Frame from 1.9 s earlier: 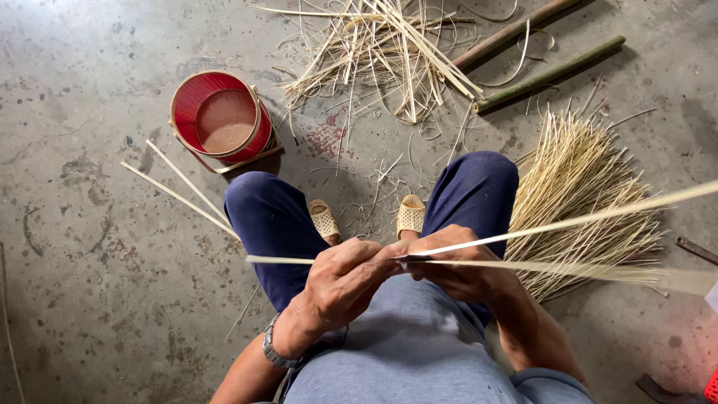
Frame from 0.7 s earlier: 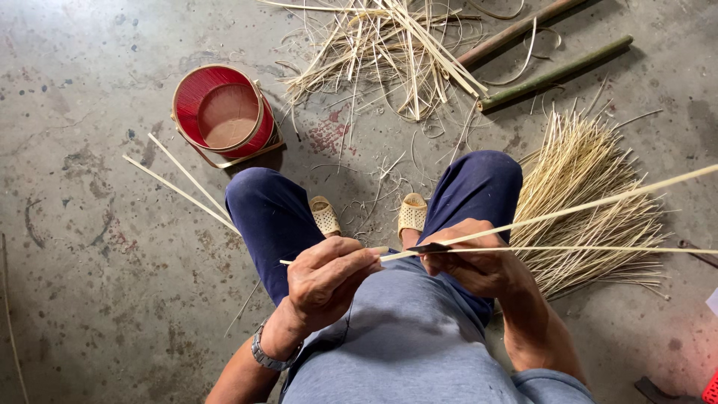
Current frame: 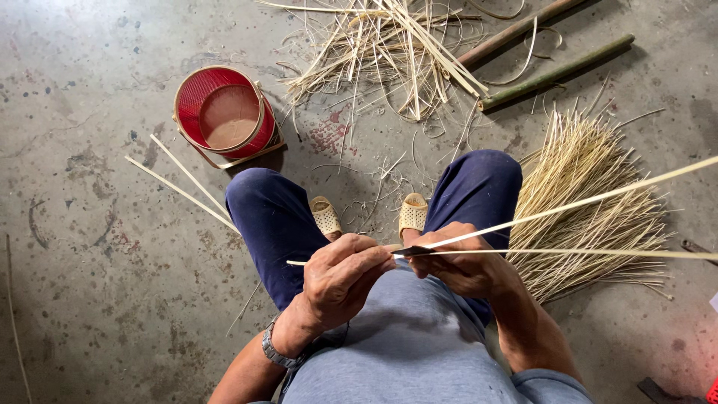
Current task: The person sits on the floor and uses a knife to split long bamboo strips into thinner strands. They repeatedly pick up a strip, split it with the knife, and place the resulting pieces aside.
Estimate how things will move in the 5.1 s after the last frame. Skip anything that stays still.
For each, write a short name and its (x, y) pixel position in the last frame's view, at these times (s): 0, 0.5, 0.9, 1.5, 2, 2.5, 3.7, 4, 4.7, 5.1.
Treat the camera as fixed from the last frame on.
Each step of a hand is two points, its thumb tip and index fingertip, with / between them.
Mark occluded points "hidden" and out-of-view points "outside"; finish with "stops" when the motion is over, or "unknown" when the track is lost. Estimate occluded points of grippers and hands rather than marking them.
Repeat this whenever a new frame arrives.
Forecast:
dark-bladed knife: (415, 251) (424, 248) (417, 255) (424, 251) (413, 253) (408, 250) (397, 255) (413, 248) (394, 252) (385, 256)
long pale bamboo strip: (505, 224) (503, 231) (508, 226) (500, 233) (508, 212) (507, 216) (516, 222) (518, 224) (515, 210) (506, 204)
thin bamboo strand: (550, 251) (554, 252) (547, 261) (545, 259) (543, 280) (542, 260) (529, 264) (530, 263) (512, 258) (508, 246)
left hand: (393, 263)/(389, 250) (374, 266)/(377, 247) (380, 269)/(377, 255) (371, 277)/(370, 243) (376, 271)/(377, 257) (379, 263)/(376, 250) (386, 263)/(385, 246) (368, 264)/(371, 239) (378, 264)/(375, 248) (359, 227)/(392, 215)
right hand: (413, 261)/(412, 261) (427, 259)/(417, 248) (414, 262)/(414, 265) (423, 262)/(415, 257) (410, 267)/(403, 256) (409, 261)/(400, 258) (400, 266)/(392, 261) (411, 259)/(408, 258) (396, 260)/(388, 255) (393, 270)/(391, 272)

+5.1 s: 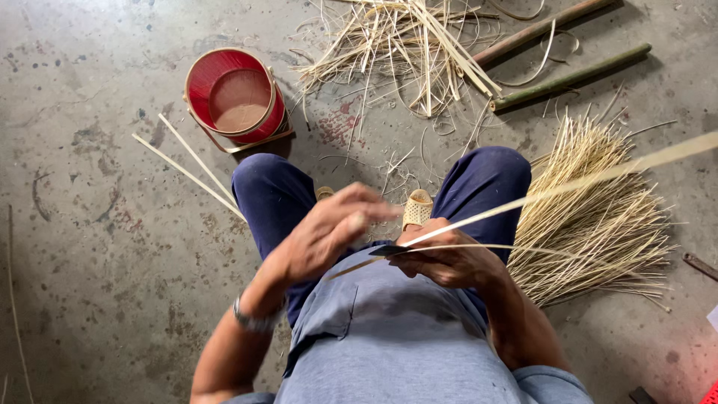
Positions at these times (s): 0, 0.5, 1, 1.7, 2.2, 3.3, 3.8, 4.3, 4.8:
dark-bladed knife: (390, 251) (385, 252) (397, 249) (402, 247) (402, 250) (468, 236) (447, 218) (508, 207) (552, 252)
long pale bamboo strip: (516, 204) (513, 171) (505, 184) (451, 156) (441, 144) (360, 74) (374, 66) (330, 79) (295, 90)
thin bamboo strand: (516, 247) (521, 230) (507, 245) (494, 171) (474, 129) (367, 90) (380, 77) (477, 114) (540, 165)
left hand: (366, 220)/(400, 210) (450, 243)/(480, 231) (464, 235)/(495, 227) (450, 194)/(480, 183) (436, 187)/(448, 189) (369, 77)/(383, 74) (389, 85)/(402, 70) (351, 106)/(358, 93) (328, 135)/(333, 121)
right hand: (397, 266)/(395, 267) (402, 264)/(388, 255) (411, 269)/(398, 258) (413, 261)/(415, 265) (416, 263)/(404, 264) (438, 235)/(429, 229) (415, 209)/(409, 204) (486, 176)/(478, 179) (556, 218)/(546, 232)

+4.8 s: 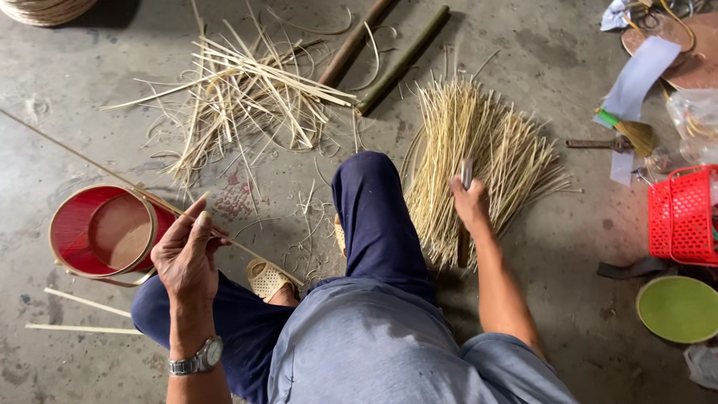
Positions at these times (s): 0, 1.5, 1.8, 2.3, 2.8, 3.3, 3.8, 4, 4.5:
dark-bladed knife: (466, 205) (387, 230) (418, 217) (362, 236) (354, 290) (352, 295) (362, 272) (358, 285) (351, 311)
long pale bamboo strip: (146, 194) hidden (163, 288) (200, 316) (219, 310) (218, 313) (209, 320) (217, 320) (219, 318)
right hand: (452, 176)/(453, 191) (357, 220)/(346, 215) (394, 219)/(373, 191) (357, 244)/(338, 239) (356, 301)/(344, 296) (356, 305)/(347, 302) (358, 282)/(334, 273) (352, 300)/(330, 282) (354, 322)/(340, 314)

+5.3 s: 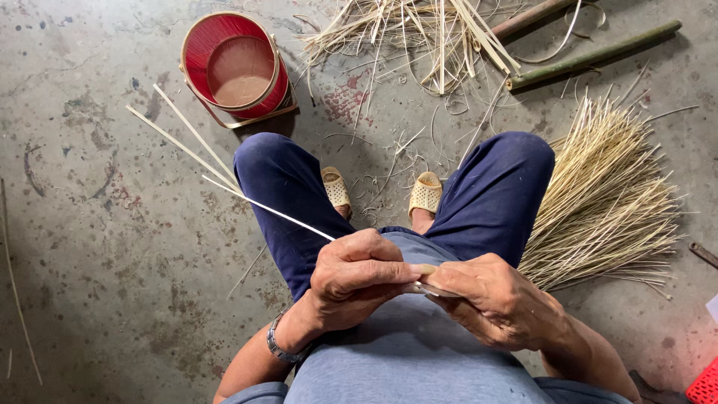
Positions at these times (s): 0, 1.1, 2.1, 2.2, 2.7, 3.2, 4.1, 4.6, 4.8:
dark-bladed knife: (435, 290) (427, 300) (463, 278) (463, 278) (425, 268) (438, 265) (447, 269) stops
long pale bamboo strip: (316, 231) (321, 234) (344, 250) (344, 249) (378, 259) (398, 257) (454, 265) (467, 263) (479, 264)
thin bamboo strand: hidden hidden hidden hidden (470, 287) (499, 286) (547, 300) (560, 298) (560, 296)
left hand: (416, 289)/(420, 268) (415, 297)/(415, 276) (387, 268)/(389, 240) (388, 265)/(388, 243) (407, 268)/(410, 249) (391, 264)/(389, 248) (398, 272)/(396, 254) (388, 273)/(391, 244) (387, 263)/(387, 250)
right hand: (437, 302)/(424, 285) (427, 306)/(427, 290) (440, 281)/(441, 274) (438, 282)/(439, 273) (417, 279)/(411, 266) (434, 275)/(422, 263) (432, 279)/(425, 267) (439, 275)/(432, 265) (440, 274)/(434, 264)

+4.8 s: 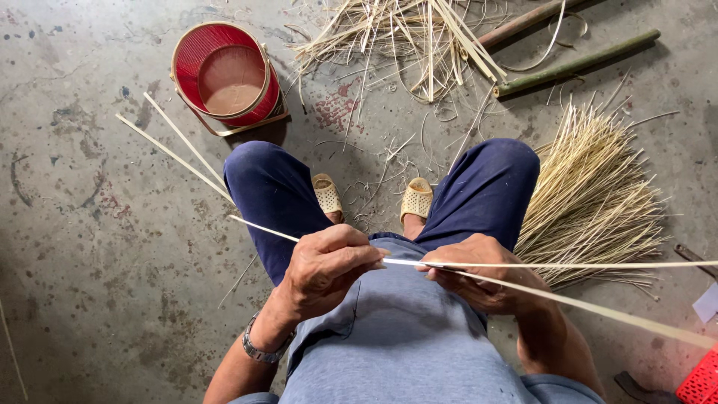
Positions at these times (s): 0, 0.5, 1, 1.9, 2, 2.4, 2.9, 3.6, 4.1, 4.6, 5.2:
dark-bladed knife: (445, 268) (423, 267) (441, 264) (441, 259) (439, 259) (430, 261) (431, 253) (423, 251) (430, 251) (427, 251) (408, 255)
long pale bamboo strip: (471, 265) (475, 262) (481, 258) (480, 256) (485, 253) (490, 256) (490, 248) (501, 246) (507, 242) (508, 242) (515, 233)
thin bamboo strand: (550, 295) (548, 292) (548, 284) (547, 278) (547, 277) (546, 279) (545, 268) (546, 265) (545, 262) (547, 268) (542, 262)
left hand: (381, 265)/(381, 252) (399, 274)/(400, 252) (376, 264)/(375, 248) (380, 266)/(381, 237) (376, 261)/(377, 241) (386, 265)/(383, 251) (384, 262)/(383, 231) (389, 261)/(392, 237) (372, 255)/(372, 242) (381, 259)/(382, 238) (388, 262)/(386, 246)
right hand: (434, 275)/(428, 266) (415, 278)/(409, 269) (431, 273)/(425, 267) (427, 268)/(420, 261) (430, 268)/(422, 261) (416, 272)/(412, 265) (424, 267)/(420, 262) (418, 265)/(414, 260) (417, 261)/(410, 256) (417, 261)/(413, 260) (406, 264)/(403, 263)

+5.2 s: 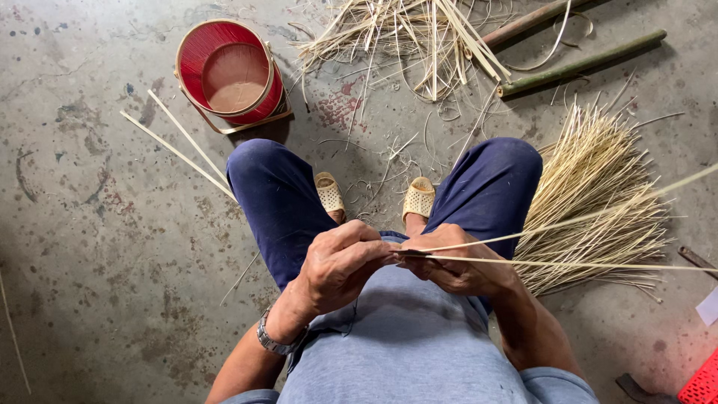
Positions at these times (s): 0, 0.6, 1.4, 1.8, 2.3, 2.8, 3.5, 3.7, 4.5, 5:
dark-bladed knife: (413, 254) (402, 254) (397, 256) (470, 214) (460, 216) (589, 249) (550, 268) (594, 255) (471, 228) (427, 229)
long pale bamboo strip: (522, 233) (509, 187) (418, 145) (374, 60) (401, 39) (660, 131) hidden hidden hidden hidden
thin bamboo strand: (550, 264) (538, 211) (422, 145) (387, 67) (419, 54) (632, 105) hidden hidden hidden hidden
flat pale bamboo strip: (182, 157) (182, 157) (182, 157) (182, 157) (182, 157) (182, 157) (182, 157) (182, 157) (192, 196) (201, 202)
left hand: (392, 261)/(391, 244) (459, 242)/(479, 222) (425, 123)/(434, 127) (382, 55)/(396, 54) (420, 66)/(434, 54) (299, 115)/(305, 108) (294, 198)/(299, 200) (295, 202)/(302, 195) (277, 228)/(265, 236) (282, 242)/(275, 246)
right hand: (411, 263)/(407, 262) (419, 269)/(403, 264) (404, 270)/(405, 273) (436, 204)/(426, 203) (430, 203)/(426, 200) (588, 205)/(584, 211) (543, 227)/(545, 249) (592, 216)/(567, 215) (447, 212)/(435, 212) (387, 220)/(385, 218)

